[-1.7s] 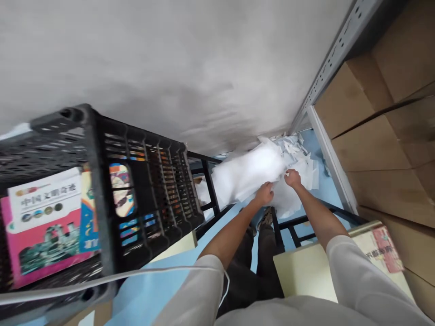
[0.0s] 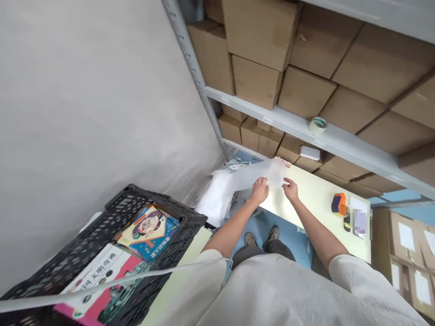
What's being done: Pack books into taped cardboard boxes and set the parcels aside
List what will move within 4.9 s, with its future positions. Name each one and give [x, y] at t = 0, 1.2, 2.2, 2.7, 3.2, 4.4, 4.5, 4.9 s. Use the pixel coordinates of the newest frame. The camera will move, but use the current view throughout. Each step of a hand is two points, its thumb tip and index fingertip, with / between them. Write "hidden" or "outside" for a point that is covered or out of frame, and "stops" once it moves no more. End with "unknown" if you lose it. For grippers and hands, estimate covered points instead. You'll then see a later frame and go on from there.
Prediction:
white foam wrapping sheet: [262, 174] [286, 197] [272, 192] [272, 192] [273, 193] [284, 197] stops
book with red, white and blue cover: [281, 166] [281, 166] [277, 171] [277, 170] [284, 162] [290, 196] stops
left hand: [266, 186]/[268, 181] [279, 204]/[282, 198] [272, 197]/[276, 185] unknown
right hand: [284, 184]/[283, 179] [299, 217]/[296, 209] [284, 176]/[285, 175] [282, 173]/[283, 174] [291, 167]/[290, 166] [307, 209]/[310, 207] stops

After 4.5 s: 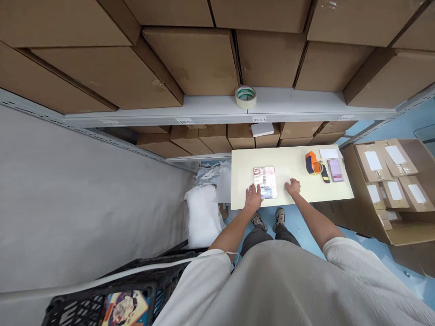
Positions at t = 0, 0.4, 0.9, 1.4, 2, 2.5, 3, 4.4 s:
white foam wrapping sheet: [262, 185] [261, 185] [252, 185] [253, 184] [259, 182] [259, 179] [253, 180] [283, 171]
book with red, white and blue cover: [265, 182] [265, 182] [263, 182] [264, 182] [273, 180] [273, 177] [265, 179] [285, 172]
left hand: [261, 199]/[259, 184] [261, 200]/[259, 184] [258, 200]/[257, 186] [262, 197]/[268, 188] [276, 190]/[275, 185] [275, 182]/[272, 181] [257, 185]/[255, 181] [295, 183]/[295, 177]
right hand: [287, 184]/[289, 180] [286, 183]/[288, 183] [267, 185]/[266, 186] [275, 183]/[273, 179] [281, 181]/[282, 181] [278, 173]/[277, 177] [274, 184]/[274, 182] [321, 176]/[321, 173]

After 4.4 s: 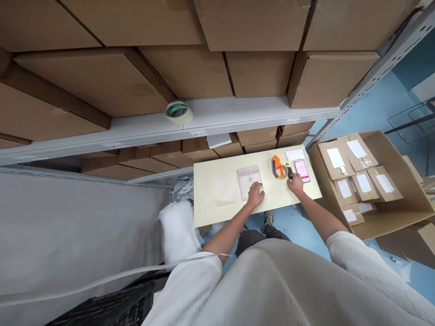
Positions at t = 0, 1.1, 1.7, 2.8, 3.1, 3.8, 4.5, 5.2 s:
white foam wrapping sheet: [238, 185] [236, 187] [215, 195] [207, 199] [208, 200] [220, 197] [233, 191] [237, 185]
black and yellow utility knife: [290, 173] [267, 172] [224, 191] [212, 199] [215, 209] [214, 196] [246, 155] [258, 105]
left hand: [261, 192]/[263, 185] [252, 194]/[254, 187] [218, 210]/[221, 202] [206, 216]/[211, 204] [205, 216]/[211, 204] [205, 215]/[210, 205] [227, 196]/[231, 187] [238, 190]/[241, 183]
right hand: [289, 180]/[290, 176] [269, 176]/[267, 172] [228, 192]/[230, 190] [215, 201]/[218, 202] [220, 211]/[221, 211] [216, 199]/[223, 199] [252, 160]/[249, 154] [269, 113]/[263, 108]

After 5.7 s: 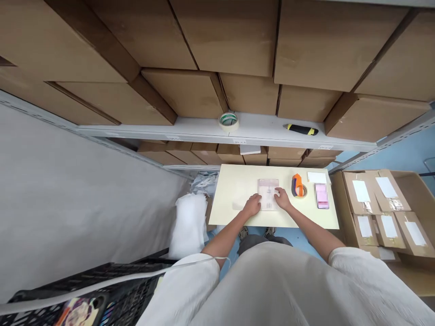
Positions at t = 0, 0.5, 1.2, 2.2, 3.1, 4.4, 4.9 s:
white foam wrapping sheet: [260, 195] [256, 195] [241, 196] [231, 187] [224, 180] [231, 184] [231, 184]
book with red, white and blue cover: [268, 194] [268, 194] [244, 196] [233, 187] [226, 180] [231, 184] [231, 184]
left hand: [258, 204]/[261, 198] [260, 210]/[263, 201] [236, 199]/[237, 200] [227, 193]/[226, 186] [223, 192]/[222, 183] [199, 261]/[195, 249] outside

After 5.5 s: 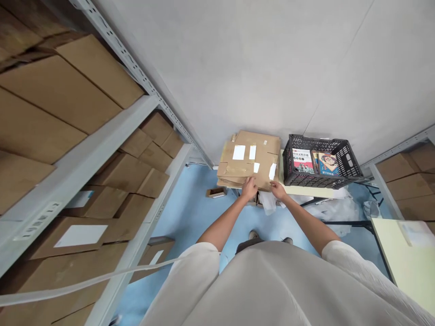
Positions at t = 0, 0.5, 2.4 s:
cardboard box with white labels: [262, 160] [262, 161] [311, 170]
left hand: [255, 187]/[257, 178] [254, 185]/[254, 177] [304, 181]/[301, 174]
right hand: [269, 187]/[268, 184] [267, 181]/[271, 179] [342, 193]/[346, 193]

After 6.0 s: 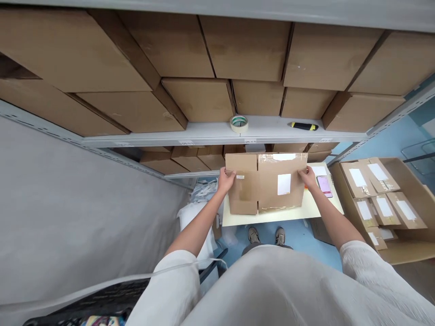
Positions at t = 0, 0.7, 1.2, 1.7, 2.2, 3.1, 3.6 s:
cardboard box with white labels: [266, 183] [281, 178] [279, 178] [279, 180] [281, 184] stops
left hand: [234, 172]/[229, 167] [257, 166]/[254, 159] [252, 169]/[250, 167] [254, 175]/[247, 170] [251, 183]/[252, 176] [254, 187]/[252, 170] [259, 180]/[254, 166]
right hand: [300, 169]/[304, 165] [314, 173]/[309, 174] [309, 166]/[305, 161] [303, 177]/[304, 158] [306, 177]/[305, 166] [309, 173]/[305, 168] [304, 176]/[304, 168]

